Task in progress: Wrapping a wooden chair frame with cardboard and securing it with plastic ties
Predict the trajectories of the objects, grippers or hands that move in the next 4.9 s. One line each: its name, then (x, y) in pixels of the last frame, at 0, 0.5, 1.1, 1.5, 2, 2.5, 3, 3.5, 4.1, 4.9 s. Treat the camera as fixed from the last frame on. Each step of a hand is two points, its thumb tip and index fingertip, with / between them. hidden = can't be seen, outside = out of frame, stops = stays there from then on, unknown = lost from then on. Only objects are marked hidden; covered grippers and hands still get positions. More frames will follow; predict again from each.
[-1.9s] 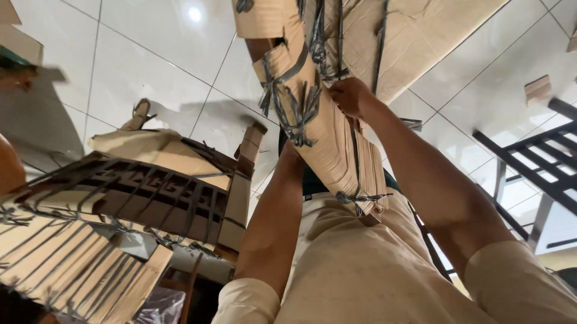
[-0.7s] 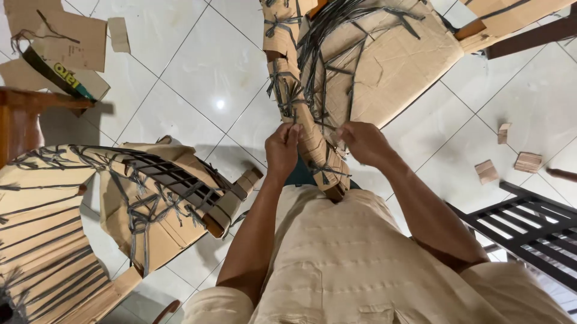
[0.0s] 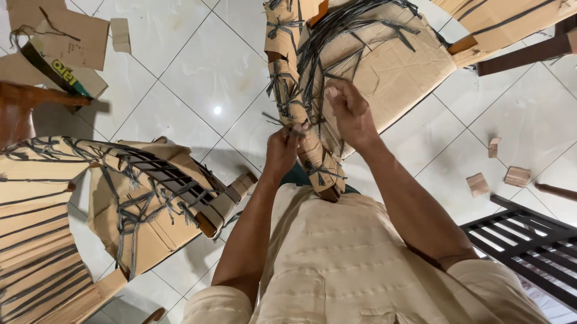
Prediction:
black plastic tie: (303, 128) (297, 124) (309, 123) (305, 122) (288, 120) (289, 119) (296, 130) (297, 140) (294, 138) (303, 143)
left hand: (296, 126)/(302, 139) (293, 123)/(300, 135) (292, 123)/(297, 128) (292, 125)/(296, 128) (286, 119)/(291, 126) (288, 113)/(287, 131) (286, 119)/(290, 115) (300, 144)/(293, 136) (291, 151)/(292, 160) (293, 143)/(293, 142)
right hand: (333, 93)/(328, 87) (307, 120)/(309, 127) (324, 108)/(325, 117) (316, 125)/(309, 110) (295, 132)/(298, 119) (291, 131)/(291, 131) (301, 139)/(303, 146) (299, 137)/(297, 143) (302, 136)/(297, 142) (312, 149)/(309, 141)

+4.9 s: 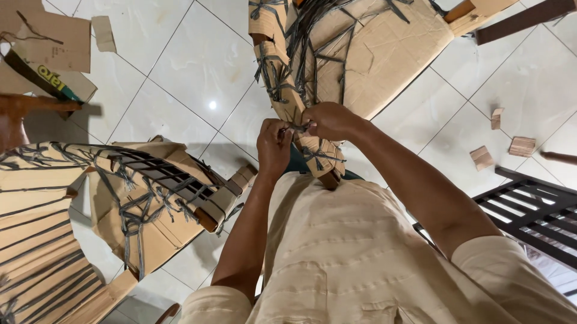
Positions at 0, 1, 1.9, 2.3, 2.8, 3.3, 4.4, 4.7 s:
black plastic tie: (297, 128) (307, 109) (301, 110) (300, 111) (282, 109) (280, 104) (289, 123) (289, 121)
left hand: (287, 129)/(287, 128) (284, 114)/(291, 115) (285, 109)/(293, 123) (284, 110)/(289, 122) (278, 106)/(283, 118) (278, 98)/(276, 114) (289, 128)/(285, 131) (286, 126)/(285, 128)
right hand: (307, 134)/(303, 126) (315, 107)/(309, 111) (313, 102)/(317, 107) (317, 116)/(303, 94) (286, 121)/(291, 108) (289, 120)/(289, 118) (294, 118)/(289, 119) (294, 114)/(289, 115)

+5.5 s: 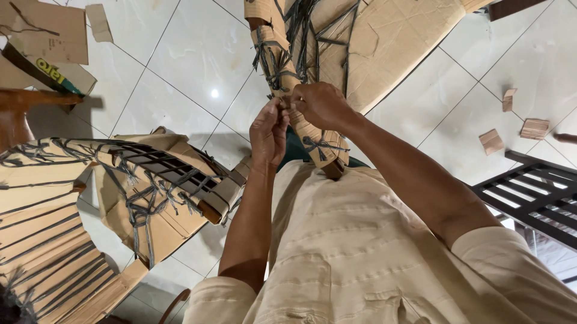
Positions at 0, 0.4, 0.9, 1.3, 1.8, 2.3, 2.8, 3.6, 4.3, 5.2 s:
black plastic tie: (285, 102) (288, 108) (303, 105) (302, 103) (286, 99) (276, 97) (273, 91) (281, 99) (282, 98) (281, 104)
left hand: (271, 108)/(280, 101) (282, 112)/(280, 112) (274, 110)/(277, 124) (296, 108)/(294, 104) (292, 107)/(288, 104) (287, 101)/(290, 98) (280, 98)/(276, 91) (293, 109)/(275, 91) (287, 114)/(275, 93) (290, 112)/(285, 112)
right hand: (296, 102)/(295, 102) (298, 103)/(301, 102) (325, 103)/(326, 106) (314, 105)/(314, 106) (294, 97)/(290, 99) (297, 101)/(295, 104) (291, 102)/(292, 101) stops

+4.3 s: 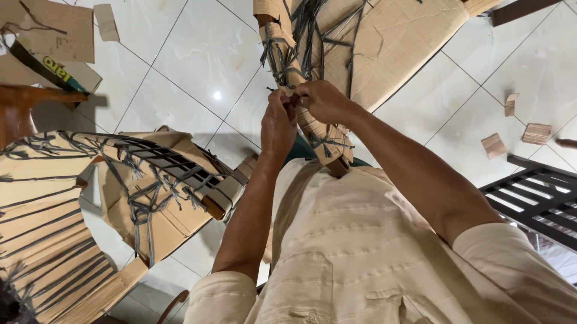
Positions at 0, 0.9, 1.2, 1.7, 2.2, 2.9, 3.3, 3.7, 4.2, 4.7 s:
black plastic tie: (288, 95) (288, 102) (291, 103) (297, 108) (302, 102) stops
left hand: (293, 112)/(283, 91) (296, 110)/(291, 110) (291, 114)/(289, 114) (286, 122)/(287, 119) (285, 189)/(278, 198) (278, 218)/(273, 221) (279, 172)/(274, 171) (313, 77)/(279, 73) (307, 70)/(282, 68) (301, 67)/(276, 66)
right hand: (300, 101)/(295, 105) (296, 101)/(297, 102) (299, 97)/(298, 99) (306, 95)/(306, 96) (364, 175)/(373, 172) (372, 196)/(374, 205) (364, 207)/(371, 214) (385, 150)/(389, 160) (338, 53)/(336, 50) (320, 47)/(312, 39)

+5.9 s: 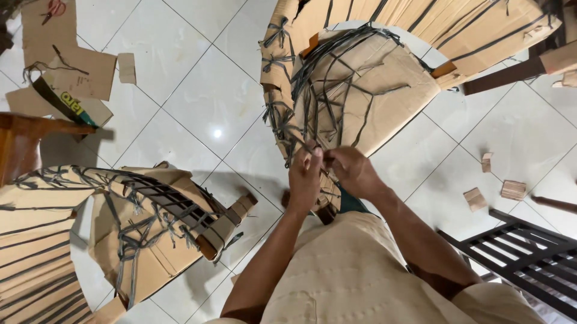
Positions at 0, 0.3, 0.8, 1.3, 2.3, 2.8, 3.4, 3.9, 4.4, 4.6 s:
black plastic tie: (316, 155) (277, 168) (319, 122) (377, 141) (363, 191) (365, 140) (349, 138) (301, 171) (311, 157) (313, 161)
left hand: (321, 150)/(316, 139) (241, 150)/(255, 158) (254, 162)/(257, 151) (316, 203)/(321, 211) (320, 192)/(323, 196) (284, 175)/(286, 182) (302, 171)/(301, 172) (285, 169)/(290, 168) (252, 190)/(260, 189) (248, 199)/(257, 195)
right hand: (328, 162)/(323, 155) (324, 183)/(320, 186) (415, 145)/(401, 155) (423, 153)/(411, 160) (383, 187)/(375, 190) (356, 156)/(354, 155) (320, 166)/(324, 166) (333, 162)/(332, 161) (342, 156)/(343, 159) (347, 158)/(349, 162)

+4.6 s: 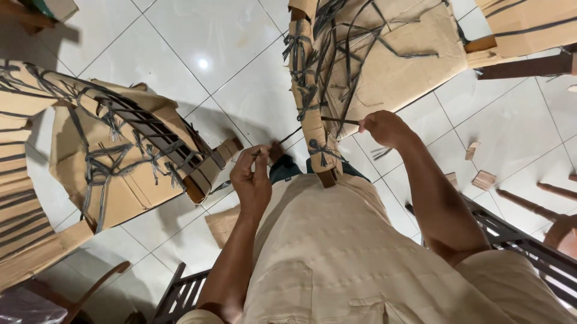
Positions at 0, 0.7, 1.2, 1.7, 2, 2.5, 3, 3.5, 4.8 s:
black plastic tie: (334, 120) (322, 131) (342, 115) (314, 121) (312, 127) (317, 126) (312, 126) (305, 125) (312, 127)
left hand: (259, 150)/(269, 146) (330, 135)/(334, 139) (305, 132)/(309, 122) (307, 127)/(311, 124) (312, 131)/(315, 126) (312, 128)/(312, 133) (307, 121)/(307, 131) (302, 112)/(302, 127) (305, 134)/(301, 140)
right hand: (365, 123)/(364, 127) (320, 143)/(318, 140) (316, 126)/(315, 126) (335, 137)/(331, 126) (317, 132)/(314, 127) (321, 124)/(320, 108) (323, 130)/(319, 125) (311, 128)/(308, 123) (316, 125)/(316, 126)

